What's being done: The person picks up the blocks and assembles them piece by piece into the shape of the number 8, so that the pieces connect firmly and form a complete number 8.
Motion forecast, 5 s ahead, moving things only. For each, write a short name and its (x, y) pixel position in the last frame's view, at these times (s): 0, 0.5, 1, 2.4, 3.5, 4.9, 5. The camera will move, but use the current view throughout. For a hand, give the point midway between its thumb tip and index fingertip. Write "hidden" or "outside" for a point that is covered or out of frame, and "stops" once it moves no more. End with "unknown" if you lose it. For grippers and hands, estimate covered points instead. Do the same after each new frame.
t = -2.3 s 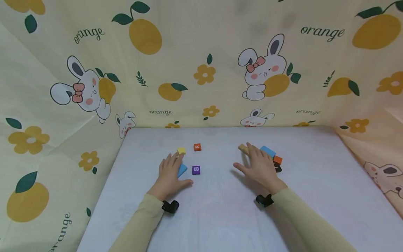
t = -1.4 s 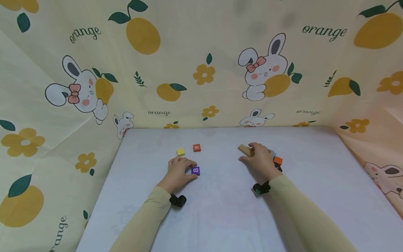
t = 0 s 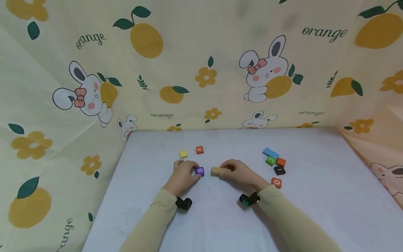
left hand: (204, 171) (205, 169) (205, 168) (185, 161) (181, 168) (183, 164) (186, 165)

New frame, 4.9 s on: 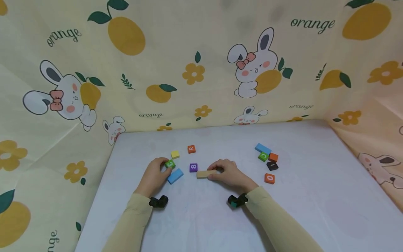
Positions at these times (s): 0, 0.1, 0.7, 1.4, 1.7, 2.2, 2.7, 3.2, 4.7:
green number 3 tile: (170, 165) (173, 165) (194, 185) (193, 181) stops
left hand: (174, 165) (178, 166) (198, 185) (196, 181) stops
right hand: (212, 174) (212, 173) (212, 173) (212, 172) (212, 171) (212, 171) (222, 168) (264, 168) (272, 177)

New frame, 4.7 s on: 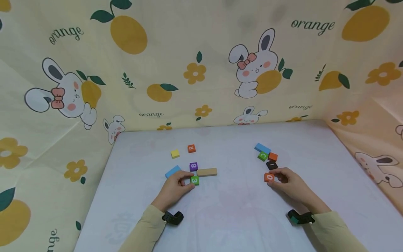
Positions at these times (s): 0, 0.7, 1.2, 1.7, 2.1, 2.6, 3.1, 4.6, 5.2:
orange number 0 tile: (269, 178) (264, 175) (237, 163) (220, 162) stops
right hand: (272, 177) (266, 175) (239, 164) (223, 162) (222, 162) (222, 163) (222, 164) (276, 159) (276, 163)

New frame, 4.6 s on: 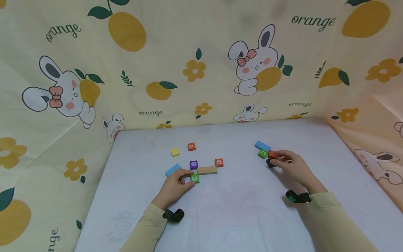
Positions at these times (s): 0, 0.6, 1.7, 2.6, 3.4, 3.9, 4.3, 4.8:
black number 1 tile: (271, 163) (271, 162) (251, 167) (222, 175) stops
left hand: (198, 178) (198, 178) (198, 178) (198, 178) (191, 175) (175, 166) (178, 154) (179, 152)
right hand: (276, 157) (276, 161) (255, 169) (226, 177) stops

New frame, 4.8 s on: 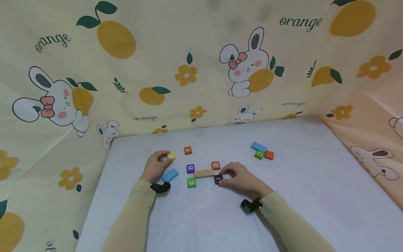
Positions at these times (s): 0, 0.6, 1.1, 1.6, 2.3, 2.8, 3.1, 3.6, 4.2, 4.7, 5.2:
small yellow block: (171, 155) (178, 155) (187, 157) (187, 159) (189, 158) stops
left hand: (175, 156) (182, 156) (191, 158) stops
right hand: (223, 178) (223, 178) (223, 178) (224, 178) (224, 178) (223, 177) (223, 177) (223, 177) (239, 166) (271, 151) (273, 153)

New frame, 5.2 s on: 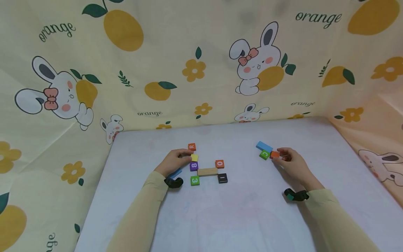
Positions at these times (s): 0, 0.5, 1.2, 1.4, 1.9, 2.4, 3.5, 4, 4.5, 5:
plain orange block: (275, 155) (276, 155) (262, 146) (247, 148) (224, 149) (221, 152) (217, 156) stops
right hand: (279, 154) (279, 156) (265, 148) (250, 148) (227, 151) (226, 151) stops

